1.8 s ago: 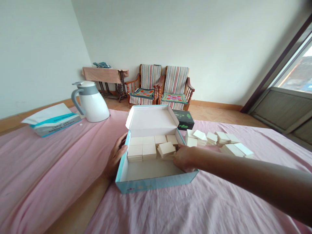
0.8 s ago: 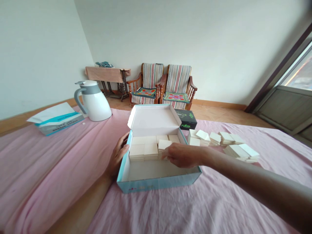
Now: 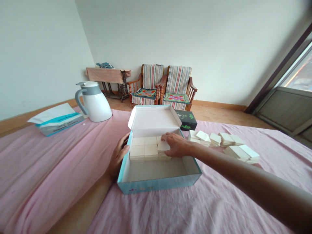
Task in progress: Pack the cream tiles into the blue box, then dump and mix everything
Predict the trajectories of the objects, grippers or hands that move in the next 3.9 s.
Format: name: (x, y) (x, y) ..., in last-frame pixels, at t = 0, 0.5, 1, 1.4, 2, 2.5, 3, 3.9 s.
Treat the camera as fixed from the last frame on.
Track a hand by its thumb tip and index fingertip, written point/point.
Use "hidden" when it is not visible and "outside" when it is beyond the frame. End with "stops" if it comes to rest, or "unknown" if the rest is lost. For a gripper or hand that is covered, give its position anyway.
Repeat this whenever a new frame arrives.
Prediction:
small bunch of cream tiles: (163, 144) (168, 132) (150, 141) (146, 141) (144, 143) (137, 141) (138, 142) hidden
right hand: (167, 151)/(163, 142) (168, 137)/(171, 131) (150, 147)/(154, 139) (149, 146)/(148, 138) (147, 149)/(146, 140) (137, 147)/(138, 139) (139, 148)/(139, 141) (161, 143)/(157, 141)

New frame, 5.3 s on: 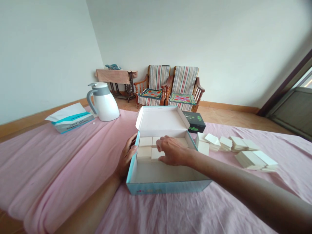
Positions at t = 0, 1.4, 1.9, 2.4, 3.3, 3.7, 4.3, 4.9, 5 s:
stack of cream tiles: (251, 161) (251, 161) (251, 161) (251, 161) (251, 161) (251, 161) (245, 157) (240, 158) (242, 158)
left hand: (137, 145)/(139, 134) (136, 144)/(137, 134) (171, 153)/(176, 151) (179, 163)/(179, 153) (177, 159)/(184, 148) (155, 142)/(155, 135) (156, 143)/(153, 139) stops
right hand: (161, 158)/(159, 150) (182, 157)/(177, 147) (214, 157)/(211, 156) (210, 167)/(206, 166) (210, 168)/(205, 168) (232, 163)/(226, 159) (253, 167)/(238, 153) (248, 167)/(230, 152) (250, 166)/(231, 152)

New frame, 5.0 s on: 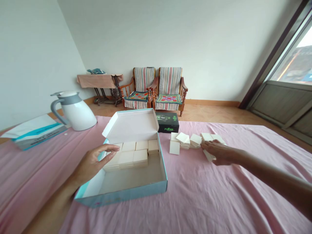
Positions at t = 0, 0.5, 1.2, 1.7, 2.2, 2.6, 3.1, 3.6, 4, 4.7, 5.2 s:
stack of cream tiles: (211, 154) (151, 160) (153, 172) (152, 172) (153, 168) (153, 169) (154, 165) (154, 159) stops
left hand: (116, 154)/(118, 150) (114, 153)/(117, 150) (112, 153)/(116, 151) (123, 188)/(135, 189) (138, 187)/(149, 188) (137, 195)/(152, 198) (141, 187)/(157, 186) (144, 191)/(160, 181) (144, 182)/(162, 177) (133, 172)/(140, 174) (141, 171)/(148, 175)
right hand: (215, 161)/(201, 149) (156, 173)/(148, 157) (156, 181)/(150, 167) (153, 180)/(147, 162) (150, 171)/(150, 155) (172, 156)/(170, 153) (181, 165)/(179, 164) stops

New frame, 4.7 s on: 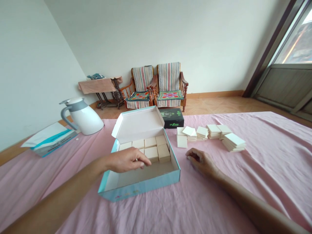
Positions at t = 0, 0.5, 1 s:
left hand: (146, 166)/(153, 168) (152, 165)/(160, 169) (119, 143)/(123, 137)

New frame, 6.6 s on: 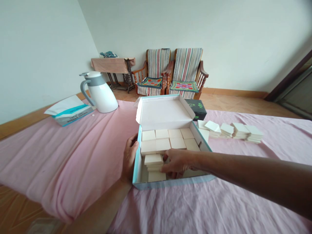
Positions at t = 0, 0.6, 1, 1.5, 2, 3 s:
left hand: (137, 141)/(140, 134) (146, 164)/(147, 173) unknown
right hand: (162, 174)/(164, 172) (169, 175)/(161, 167) (172, 176)/(161, 163) (174, 177)/(173, 180) (164, 174)/(163, 174) (168, 167)/(166, 178)

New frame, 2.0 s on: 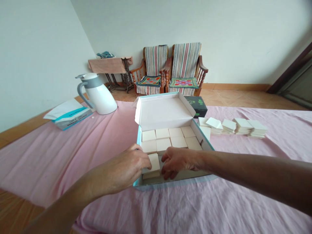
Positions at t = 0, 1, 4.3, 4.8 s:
blue cardboard box: (170, 147) (170, 147) (162, 147) (167, 149)
stack of cream tiles: (258, 128) (258, 128) (253, 127) (247, 124)
left hand: (142, 168)/(147, 180) (150, 165)/(153, 165) (138, 124)/(135, 132) unknown
right hand: (166, 174)/(164, 175) (169, 168)/(167, 180) (242, 126)/(250, 122) unknown

